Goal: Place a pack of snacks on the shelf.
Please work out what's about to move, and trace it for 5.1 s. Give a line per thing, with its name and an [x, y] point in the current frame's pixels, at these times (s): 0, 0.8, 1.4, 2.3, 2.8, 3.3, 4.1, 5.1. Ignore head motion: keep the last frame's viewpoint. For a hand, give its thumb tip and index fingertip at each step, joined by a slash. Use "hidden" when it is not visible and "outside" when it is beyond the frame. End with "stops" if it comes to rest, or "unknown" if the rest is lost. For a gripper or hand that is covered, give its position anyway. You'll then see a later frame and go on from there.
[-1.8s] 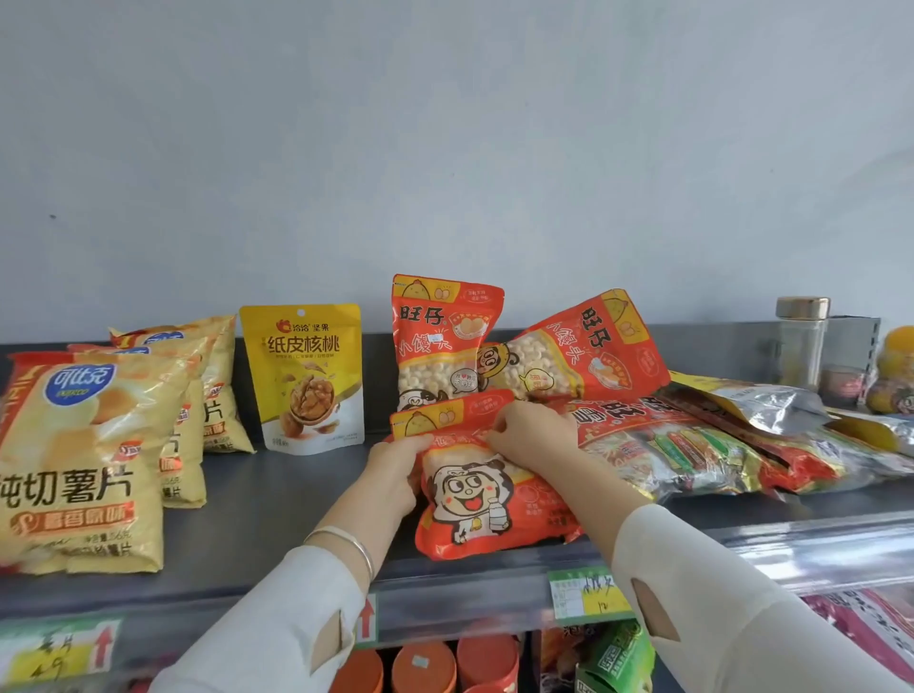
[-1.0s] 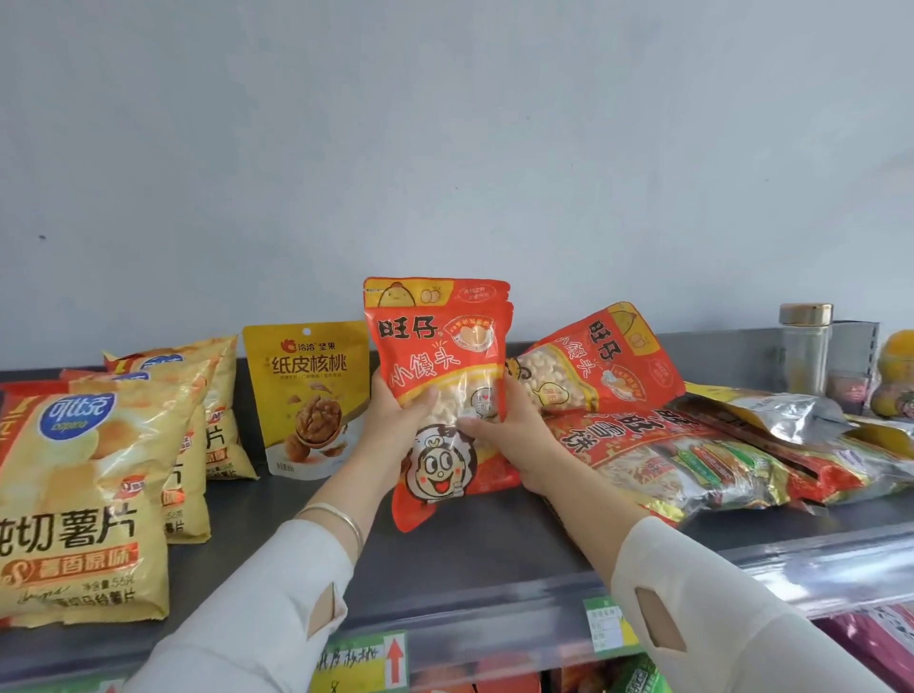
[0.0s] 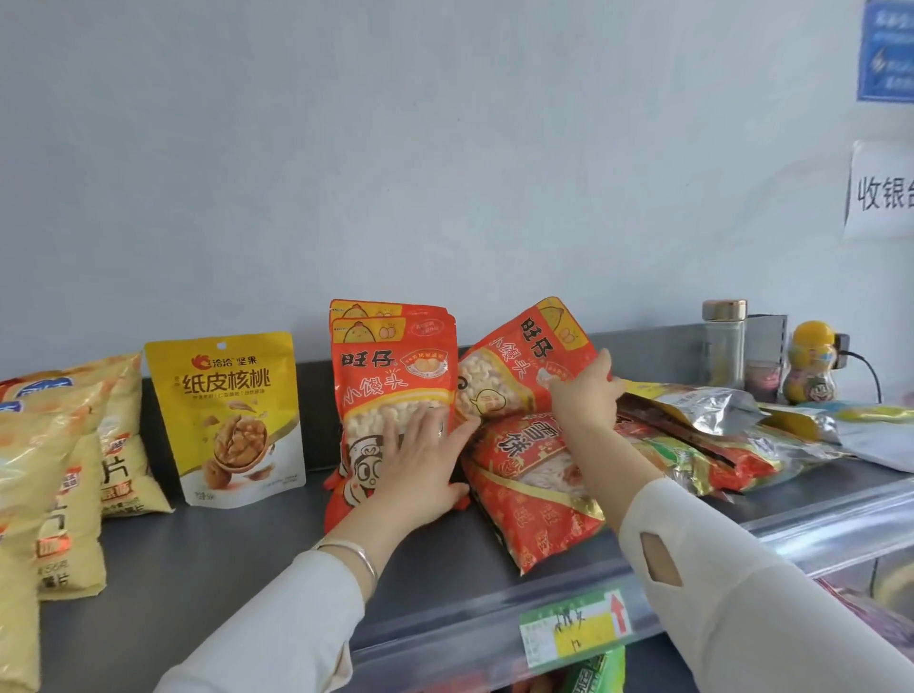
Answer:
red Wangzai snack bag with cow-costume boy: [396, 417] [384, 417] [381, 407] [431, 407] [461, 408] stops
red Wangzai snack bag with bee cartoon: [526, 364] [470, 373] [528, 325] [386, 434] [388, 444] [395, 462] stops
yellow walnut pouch: [693, 406] [693, 406] [693, 406] [693, 406] [693, 406] [694, 406] [649, 365] [230, 427]
left hand: [467, 476]/[473, 405] [416, 501]/[393, 414] [402, 498]/[373, 409] [391, 445]/[347, 424] [394, 464]/[379, 420] [572, 453]/[567, 405] [683, 398]/[604, 366] [198, 464]/[190, 439]
right hand: [557, 373]/[605, 351] [438, 391]/[461, 387] [539, 334]/[555, 332] [432, 394]/[446, 378] [425, 419]/[448, 384] [623, 401]/[620, 370] [735, 375]/[727, 362] [298, 457]/[273, 427]

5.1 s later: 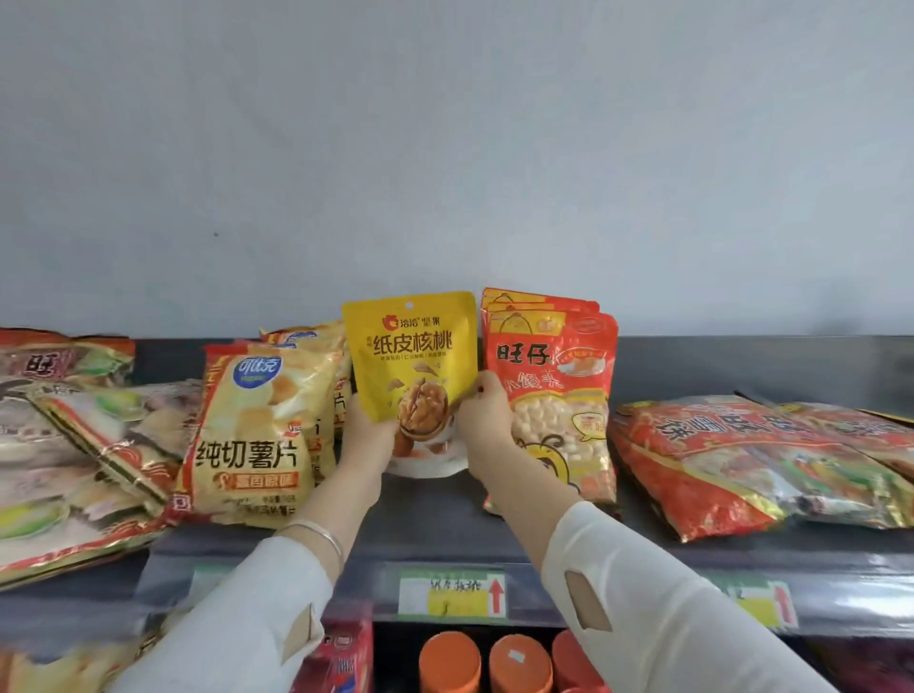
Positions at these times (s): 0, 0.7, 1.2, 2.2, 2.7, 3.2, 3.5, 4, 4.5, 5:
yellow walnut pouch: outside outside outside outside [825, 311] [555, 311] [516, 353] [403, 405] [412, 401] [397, 403]
left hand: [405, 404]/[400, 384] [400, 418]/[374, 378] [555, 384]/[554, 368] [850, 439]/[844, 431] [858, 354]/[785, 328] [591, 320]/[623, 335] [486, 353]/[501, 356] [376, 437]/[368, 395] [376, 453]/[372, 425] [518, 432]/[516, 405]
right hand: [478, 410]/[459, 384] [460, 409]/[478, 377] [642, 371]/[625, 343] outside outside [619, 361]/[592, 384] [552, 335]/[562, 338] [453, 417]/[453, 400] [467, 402]/[466, 378] [573, 384]/[556, 363]

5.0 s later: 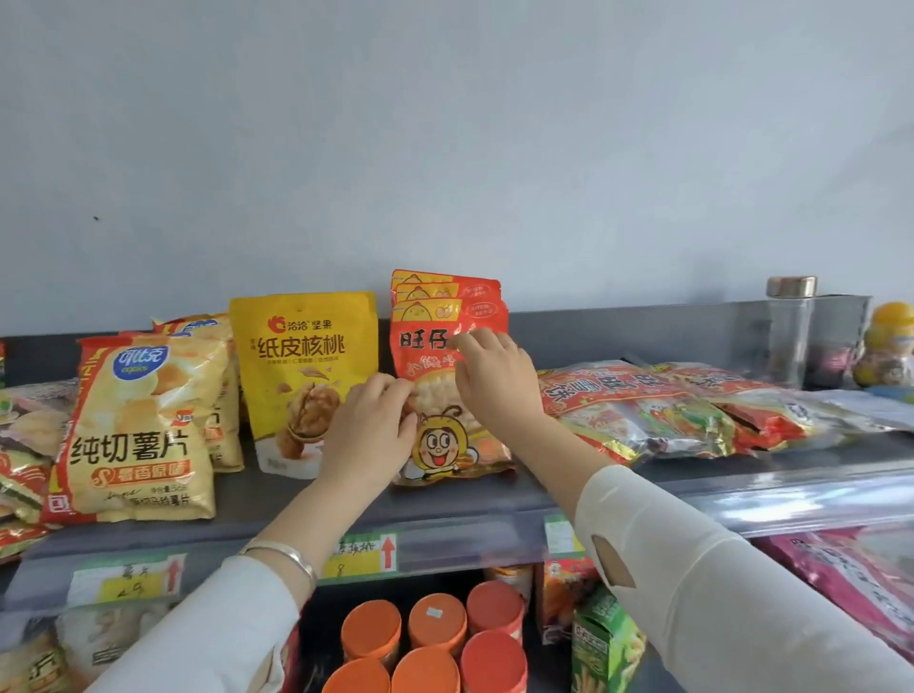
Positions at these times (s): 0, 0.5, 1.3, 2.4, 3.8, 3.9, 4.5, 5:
red Want Want rice cracker bag: [743, 404] [743, 404] [746, 396] [783, 306] outside outside outside outside
left hand: [414, 403]/[413, 379] [616, 379]/[615, 358] [764, 441]/[749, 381] [694, 283]/[650, 267] outside outside outside outside
right hand: [466, 356]/[452, 338] [680, 357]/[661, 340] [752, 378]/[752, 389] [831, 306]/[777, 308] outside outside outside outside

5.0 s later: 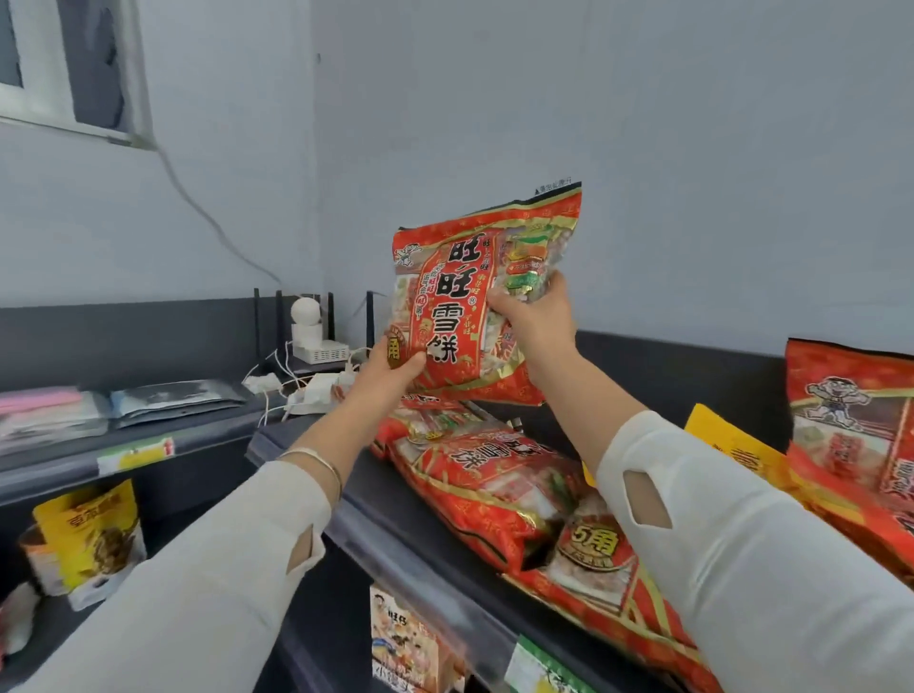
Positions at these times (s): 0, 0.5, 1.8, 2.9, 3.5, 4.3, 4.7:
red Want Want rice cracker bag: [474, 300] [508, 314] [566, 325] stops
red Want Want rice cracker bag: [486, 486] [486, 486] [490, 490] [457, 400] [531, 413] [541, 420] [541, 420]
red Want Want rice cracker bag: [421, 420] [421, 420] [421, 420] [421, 420] [421, 420] [435, 427] [439, 428]
left hand: [427, 349]/[400, 337] [483, 333]/[469, 328] [483, 421]/[482, 424] [434, 343]/[424, 327] [517, 425]/[462, 360] [375, 391]/[360, 367] [380, 398]/[357, 400]
right hand: [478, 282]/[525, 271] [522, 311]/[565, 296] [496, 441]/[521, 445] [494, 389]/[533, 418] [553, 409]/[624, 375] [395, 410]/[411, 391] [401, 414]/[424, 408]

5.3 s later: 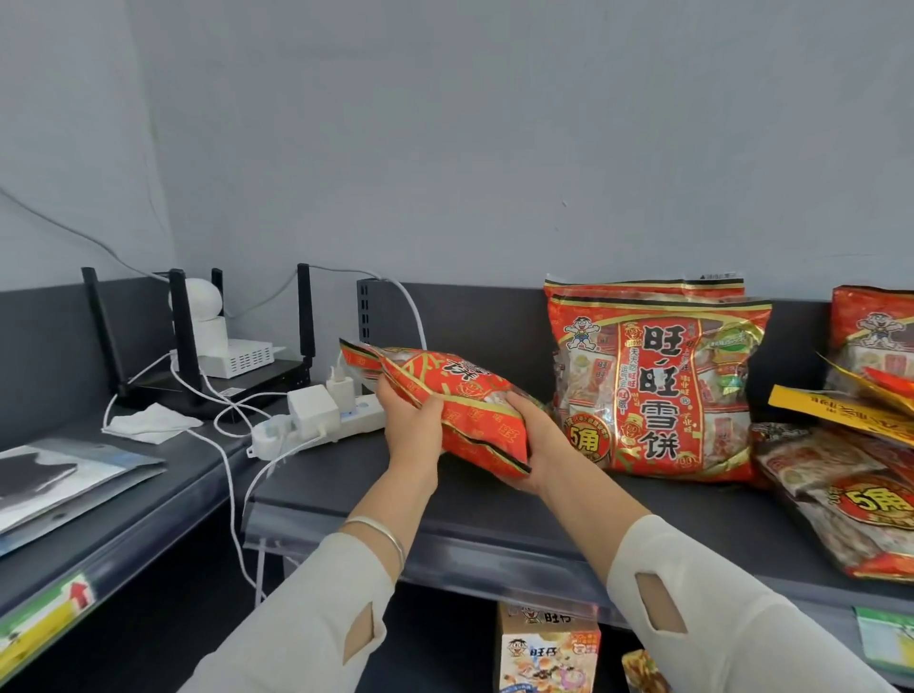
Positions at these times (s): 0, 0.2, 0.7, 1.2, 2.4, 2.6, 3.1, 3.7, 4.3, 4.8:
red Want Want rice cracker bag: [446, 403] [462, 387] [474, 379] [432, 358] [697, 420] [684, 419] [660, 422] [646, 423] [674, 426] [674, 426]
yellow walnut pouch: [845, 410] [845, 410] [845, 410] [845, 410] [845, 410] [845, 410] [845, 410] [845, 410] [845, 410] outside
yellow walnut pouch: [874, 386] [874, 386] [874, 386] [874, 386] [874, 386] [874, 386] [874, 386] [874, 386] [874, 386] [847, 395]
left hand: [437, 386]/[391, 364] [387, 353]/[399, 358] [380, 328]/[424, 333] [273, 350]/[356, 339] [643, 411]/[580, 353] [636, 394]/[567, 349] [589, 319]/[539, 322] [576, 321]/[529, 286] [817, 391]/[814, 376] outside
right hand: [495, 390]/[489, 419] [516, 380]/[506, 401] [541, 386]/[522, 407] [515, 358]/[525, 347] [764, 380]/[808, 350] [746, 387]/[791, 359] [732, 430]/[747, 395] [644, 465]/[634, 411] [884, 403]/[852, 405] outside

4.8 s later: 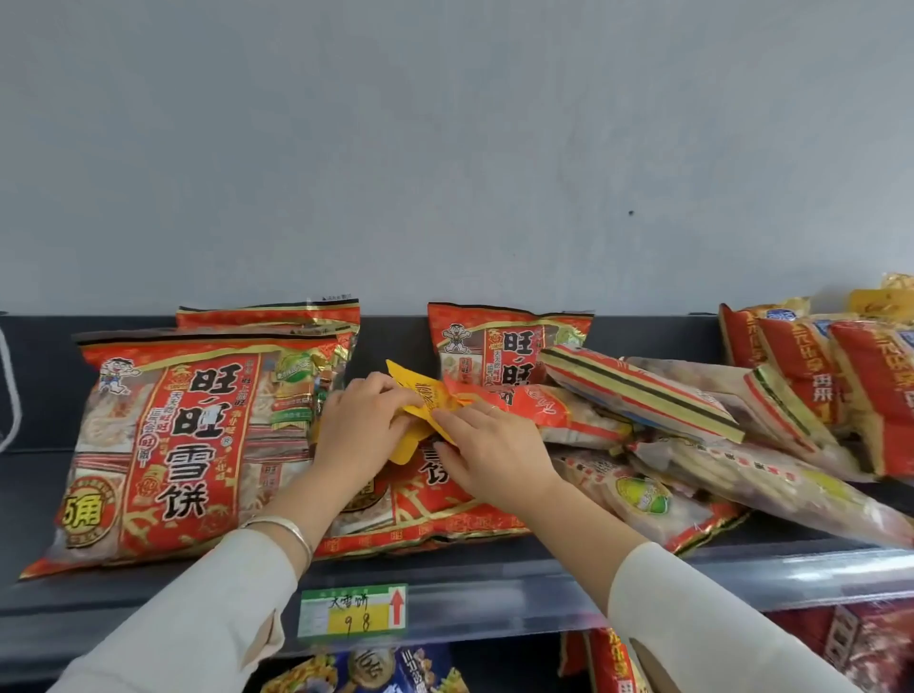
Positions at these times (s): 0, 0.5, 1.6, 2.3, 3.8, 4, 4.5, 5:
yellow walnut pouch: [410, 436] [401, 427] [715, 488] outside outside outside outside outside
yellow walnut pouch: [426, 394] [432, 376] [743, 341] outside outside outside outside outside
left hand: [414, 406]/[421, 395] [407, 426]/[388, 385] [687, 336]/[686, 329] outside outside outside outside outside
right hand: [440, 440]/[439, 426] [469, 390]/[470, 402] [792, 321]/[776, 345] outside outside outside outside outside

